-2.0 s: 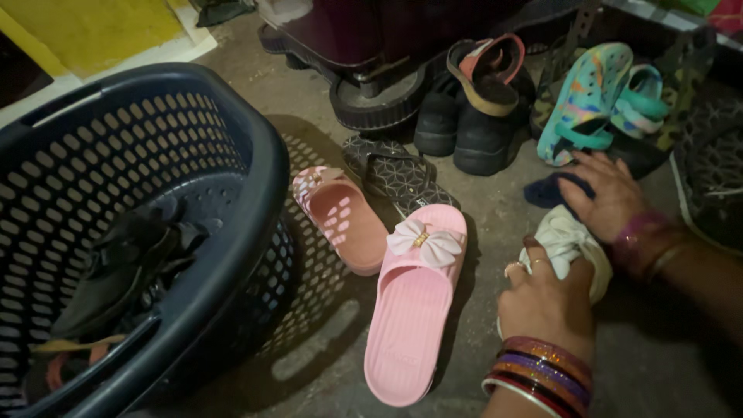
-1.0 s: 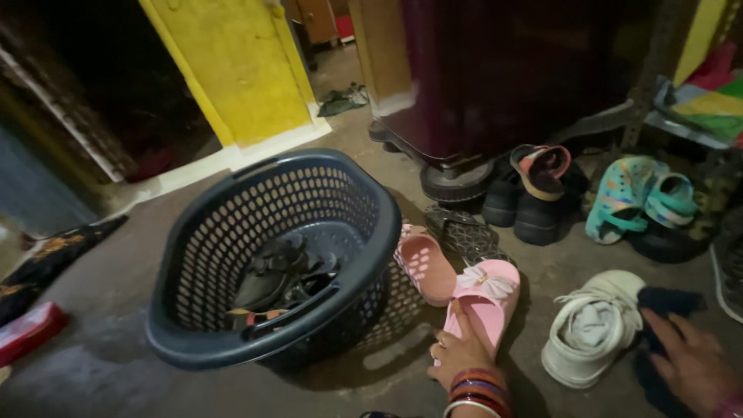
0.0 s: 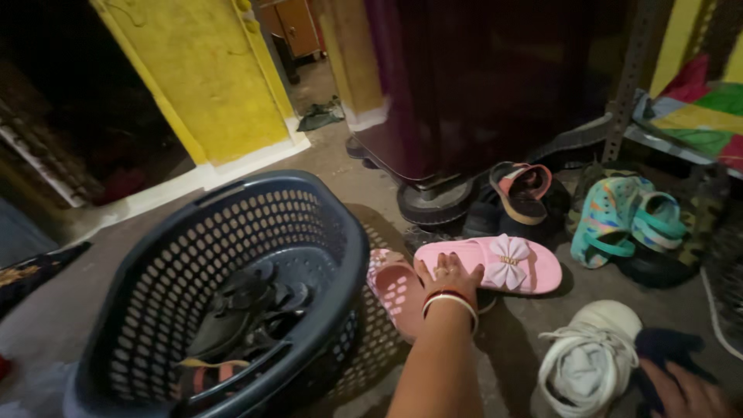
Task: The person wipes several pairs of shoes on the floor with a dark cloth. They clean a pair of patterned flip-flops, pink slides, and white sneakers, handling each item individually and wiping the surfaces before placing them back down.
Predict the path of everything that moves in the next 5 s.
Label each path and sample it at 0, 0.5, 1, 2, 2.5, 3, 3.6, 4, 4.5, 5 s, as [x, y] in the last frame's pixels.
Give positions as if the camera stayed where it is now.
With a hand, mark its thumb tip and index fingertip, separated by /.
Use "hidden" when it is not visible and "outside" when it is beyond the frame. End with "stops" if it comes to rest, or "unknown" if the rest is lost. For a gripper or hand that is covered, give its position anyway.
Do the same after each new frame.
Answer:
white lace-up sneaker: [590, 360] [595, 344] [625, 388] [596, 390] [582, 413] [588, 401] [600, 387] [610, 410] [623, 403] [621, 402]
dark navy cloth: [668, 360] [669, 365] [681, 343] [618, 375] [561, 357] [574, 346] [661, 390] [611, 364] [601, 335] [569, 319]
left hand: [471, 283]/[477, 263] [618, 380]/[594, 332] [605, 362]/[573, 332] [559, 342]/[560, 342] [566, 416]/[557, 354] outside/[544, 368] [611, 410]/[576, 358] [609, 412]/[572, 354] [618, 414]/[576, 356] [608, 407]/[574, 347]
right hand: [636, 396]/[630, 353] [683, 405]/[653, 352] [673, 347]/[673, 298] [605, 374]/[590, 335] [551, 349]/[535, 322] [564, 366]/[551, 331] [661, 408]/[639, 351] [608, 366]/[607, 333] [610, 359]/[583, 321] [566, 310]/[562, 292]

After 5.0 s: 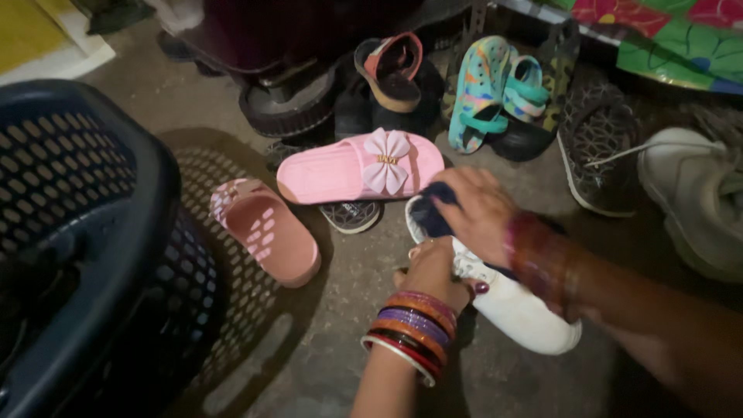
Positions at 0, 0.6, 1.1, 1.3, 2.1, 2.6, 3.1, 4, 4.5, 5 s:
white lace-up sneaker: [492, 281] [485, 261] [512, 270] [512, 270] [512, 270] [512, 270] [491, 262] [503, 268] [492, 256] [491, 266]
dark navy cloth: [443, 212] [517, 236] [558, 102] [579, 33] [557, 146] [522, 221] [505, 237] [492, 212] [469, 194] [463, 198]
left hand: [482, 289]/[450, 239] [465, 252]/[454, 232] [521, 122]/[499, 94] [551, 60]/[526, 14] [520, 167]/[484, 143] [444, 266]/[434, 232] [456, 289]/[447, 242] [517, 313]/[445, 240] [510, 296]/[456, 251] [530, 300]/[452, 256]
right hand: [440, 204]/[435, 185] [516, 269]/[502, 226] [581, 125]/[549, 61] [580, 74]/outside [563, 155]/[550, 96] [508, 222]/[514, 185] [517, 266]/[484, 214] [486, 228]/[495, 192] [474, 191]/[484, 187] [464, 206]/[467, 181]

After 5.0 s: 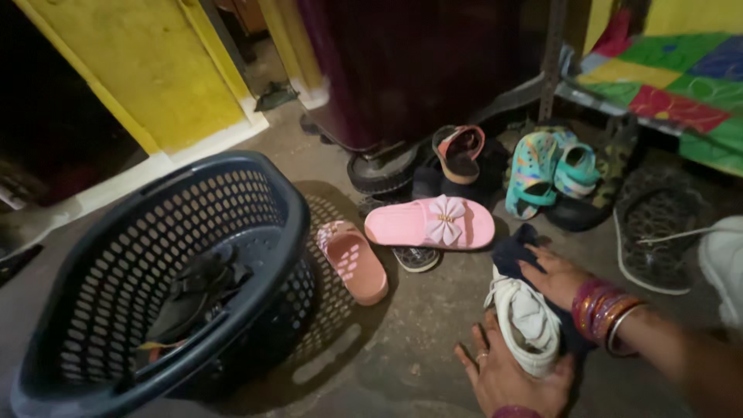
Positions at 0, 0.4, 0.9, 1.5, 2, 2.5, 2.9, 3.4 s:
white lace-up sneaker: [524, 316] [530, 304] [531, 304] [531, 307] [530, 309] [527, 298] [533, 310] [541, 306]
dark navy cloth: [522, 258] [517, 239] [539, 266] [513, 240] [518, 257] [508, 232] [524, 262] [520, 238]
left hand: [564, 355]/[495, 304] [572, 362]/[501, 307] [575, 359]/[511, 307] [578, 363]/[507, 307] [576, 356]/[502, 308] [572, 351]/[499, 306] [574, 362]/[516, 303] [569, 355]/[511, 300]
right hand: [521, 266]/[528, 243] [513, 244]/[507, 223] [524, 262]/[523, 265] [514, 244]/[505, 237] [520, 262]/[517, 252] [505, 225]/[512, 212] [529, 270]/[528, 274] [521, 232]/[513, 225]

